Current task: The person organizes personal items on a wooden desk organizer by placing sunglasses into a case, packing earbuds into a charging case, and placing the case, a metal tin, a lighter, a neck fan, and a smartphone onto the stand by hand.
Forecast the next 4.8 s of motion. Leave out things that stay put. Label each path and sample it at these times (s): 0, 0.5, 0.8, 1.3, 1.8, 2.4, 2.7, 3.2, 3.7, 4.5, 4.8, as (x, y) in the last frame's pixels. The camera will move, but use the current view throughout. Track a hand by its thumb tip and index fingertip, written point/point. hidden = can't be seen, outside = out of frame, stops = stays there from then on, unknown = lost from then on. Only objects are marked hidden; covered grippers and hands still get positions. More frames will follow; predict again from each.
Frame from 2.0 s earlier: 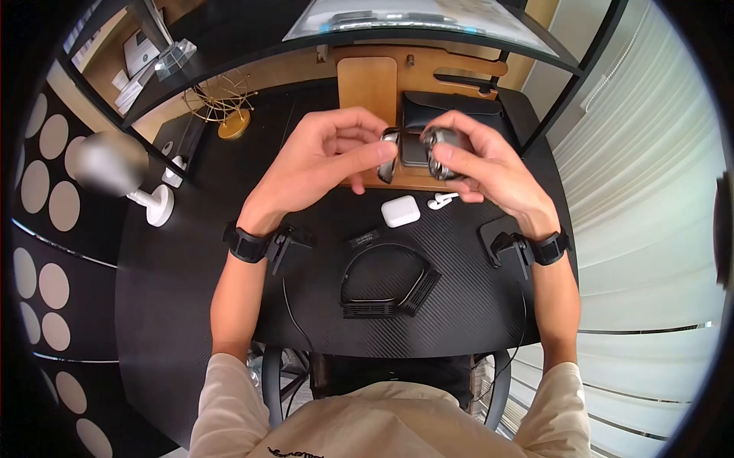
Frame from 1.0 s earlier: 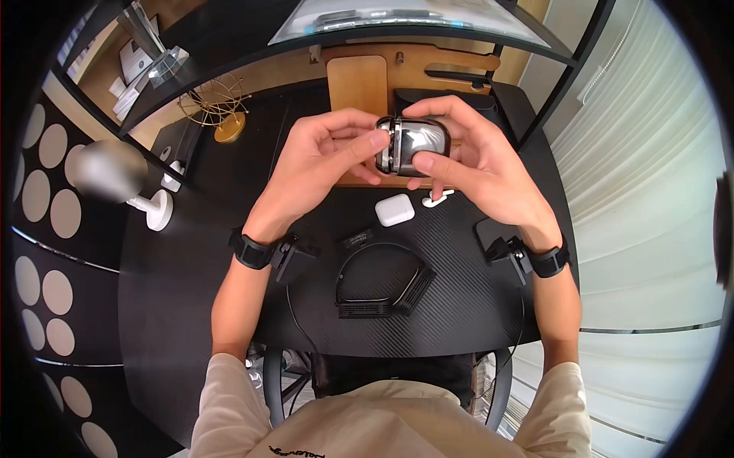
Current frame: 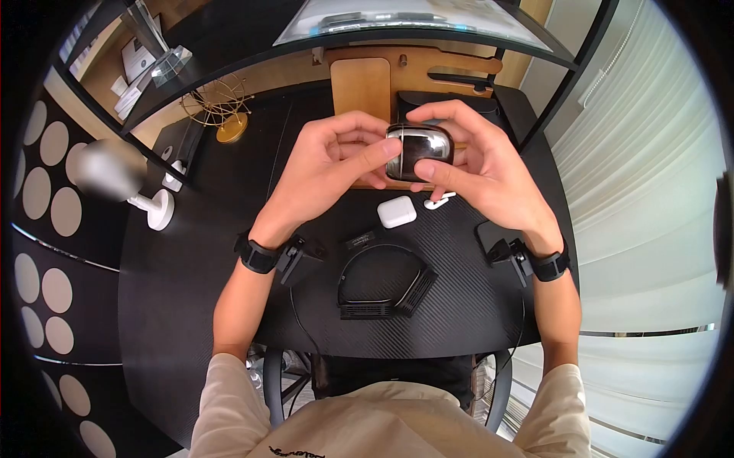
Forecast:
metallic lighter body: (428, 152) (426, 152) (427, 152) (429, 149) (427, 151) (427, 151) (427, 152) (430, 149) (429, 154) (467, 162) (465, 162)
metallic lighter cap: (393, 153) (393, 153) (393, 153) (384, 144) (394, 153) (392, 152) (393, 154) (379, 142) (396, 157) (459, 161) (455, 161)
left hand: (391, 143)/(396, 138) (393, 142)/(394, 140) (393, 143)/(395, 140) (380, 131)/(385, 128) (389, 144)/(393, 139) (386, 143)/(390, 140) (387, 143)/(392, 138) (380, 135)/(385, 132) (395, 152)/(399, 139) (386, 156)/(400, 120) (388, 159)/(404, 129)
right hand: (418, 167)/(410, 121) (418, 166)/(412, 120) (420, 167)/(413, 119) (422, 164)/(415, 118) (420, 167)/(414, 119) (420, 165)/(414, 119) (419, 167)/(413, 119) (424, 164)/(418, 116) (421, 170)/(409, 119) (472, 175)/(464, 153) (470, 174)/(462, 151)

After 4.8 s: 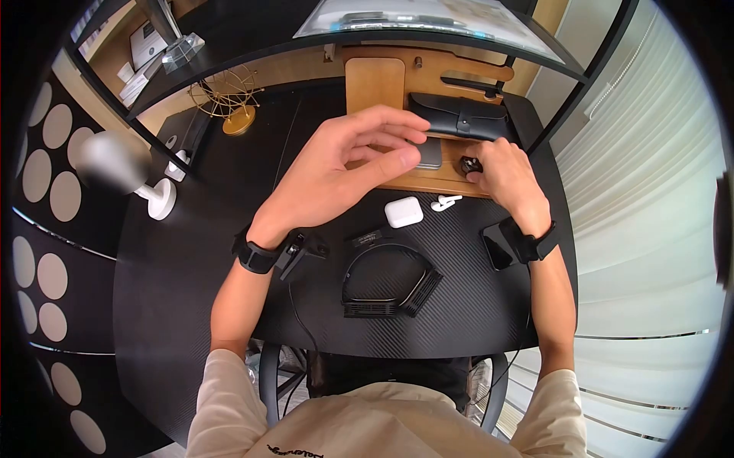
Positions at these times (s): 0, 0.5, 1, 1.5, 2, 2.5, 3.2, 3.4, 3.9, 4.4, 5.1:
metallic lighter body: (474, 166) (471, 165) (469, 170) (467, 168) (465, 156) (454, 152) (453, 153) (460, 149) stops
metallic lighter cap: (463, 165) (456, 164) (458, 159) (464, 154) (455, 150) (446, 149) stops
left hand: (407, 158)/(423, 130) (411, 163)/(426, 138) (413, 165)/(428, 143) (409, 163)/(425, 140) (406, 162)/(421, 140) (405, 165)/(420, 142) (403, 170)/(419, 146) (405, 172)/(421, 148) (407, 174)/(422, 148) (415, 182)/(428, 161) (405, 221)/(420, 198)
right hand: (477, 178)/(470, 155) (475, 174)/(467, 153) (483, 178)/(469, 158) (472, 182)/(468, 159) (466, 194)/(460, 165) (453, 187)/(461, 144) (460, 174)/(459, 143) (466, 179)/(462, 149) (465, 182)/(462, 157) (457, 188)/(451, 173) (445, 219)/(439, 203)

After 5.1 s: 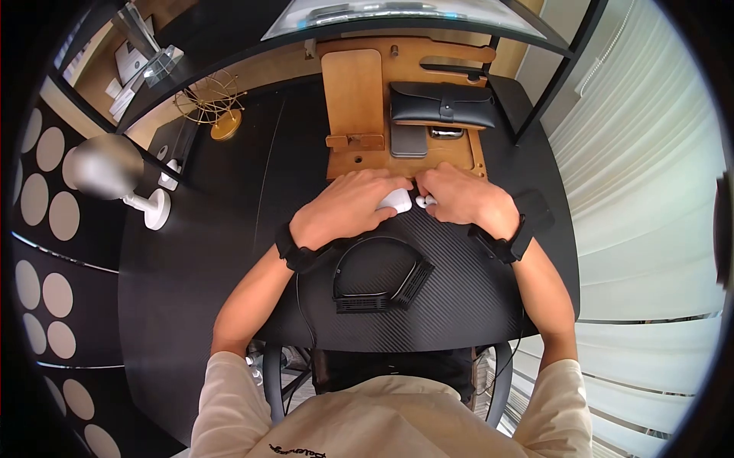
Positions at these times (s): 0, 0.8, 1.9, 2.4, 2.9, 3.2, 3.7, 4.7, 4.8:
white earbud charging case: (396, 202) (388, 152) (389, 137) (391, 139) (393, 139) stops
white earbud: (430, 199) (436, 158) (443, 129) (450, 124) (447, 127) (452, 124) (449, 125) (426, 143) (429, 142)
white earbud: (422, 203) (443, 166) (447, 150) (452, 145) (449, 145) (452, 143) (451, 141) (451, 138) (456, 136)
left hand: (392, 213)/(406, 188) (393, 165)/(396, 134) (390, 156)/(388, 130) (396, 160)/(398, 134) (400, 164)/(404, 132) (401, 164)/(407, 122) (398, 166)/(401, 102) (400, 168)/(404, 107) (401, 169)/(408, 107)
right hand: (434, 208)/(428, 192) (437, 175)/(433, 152) (439, 146)/(435, 123) (440, 145)/(437, 121) (439, 141)/(437, 118) (441, 141)/(439, 114) (442, 140)/(439, 114) (432, 144)/(421, 120) (437, 141)/(427, 117)

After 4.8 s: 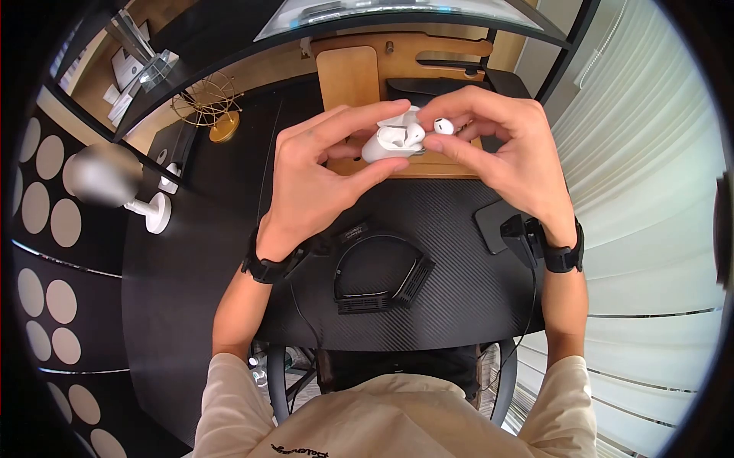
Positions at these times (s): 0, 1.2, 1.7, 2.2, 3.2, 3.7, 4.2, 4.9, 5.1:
white earbud: (414, 134) (425, 131) (417, 145) (412, 145) (401, 145) (401, 146) (392, 135) hidden hidden
white earbud: (443, 127) (454, 133) (442, 148) (432, 153) (447, 129) (444, 128) (412, 136) hidden hidden
left hand: (399, 165)/(403, 102) (396, 157)/(407, 108) (401, 162)/(419, 121) (398, 168)/(419, 127) (406, 174)/(414, 116) (406, 173)/(414, 114) (398, 165)/(400, 105) (398, 163)/(381, 77) (399, 170)/(386, 85)
right hand: (433, 136)/(422, 112) (439, 145)/(440, 122) (424, 158)/(440, 144) (399, 161)/(425, 150) (423, 132)/(452, 126) (418, 135)/(445, 131) (429, 137)/(422, 128) (434, 123)/(428, 111) (421, 144)/(420, 114)

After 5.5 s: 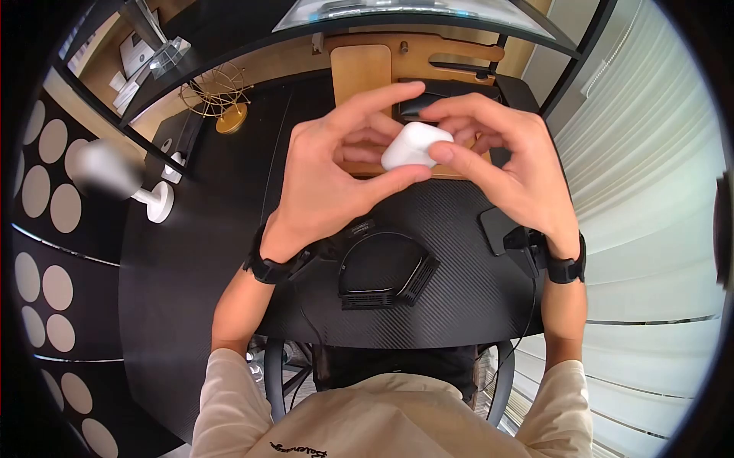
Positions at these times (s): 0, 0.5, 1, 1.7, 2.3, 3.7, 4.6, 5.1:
white earbud charging case: (415, 147) (421, 151) (430, 160) (423, 156) (421, 150) (449, 147) stops
right hand: (440, 152)/(433, 120) (445, 146)/(431, 113) (452, 130)/(451, 106) (446, 146)/(443, 112) (434, 164)/(431, 130) (465, 165)/(459, 151) (411, 254)/(421, 231) (425, 248)/(437, 253)

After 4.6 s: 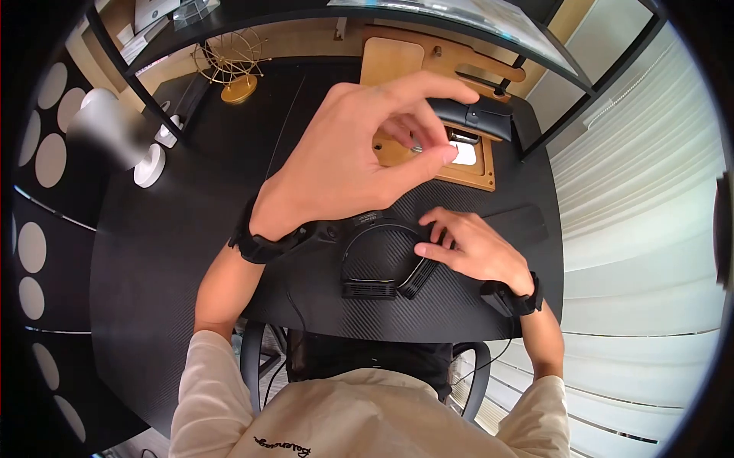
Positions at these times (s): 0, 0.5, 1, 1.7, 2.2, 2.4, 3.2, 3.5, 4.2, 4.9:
black neck fan: (388, 261) (405, 265) (547, 188) (533, 96) (511, 78) (508, 77) (504, 85) (504, 85) (504, 85) hidden
black smartphone: (514, 226) (514, 226) (514, 226) (514, 226) (514, 226) (514, 226) (514, 226) (514, 226) (494, 243) (445, 134)
left hand: (441, 150)/(472, 99) (434, 150)/(457, 119) (425, 149)/(458, 112) (421, 181)/(469, 135) (418, 187)/(459, 148) (425, 179)/(462, 145) (416, 150)/(446, 129) (424, 141)/(444, 125) (427, 147)/(446, 133) (428, 158)/(423, 127)
right hand: (420, 248)/(428, 228) (432, 244)/(441, 251) (592, 173)/(565, 185) (541, 116)/(536, 112) (527, 96)/(522, 96) (529, 94)/(522, 92) (547, 126)/(554, 111) (517, 226)/(534, 196) (505, 259)/(521, 200) (454, 118)/(469, 81)

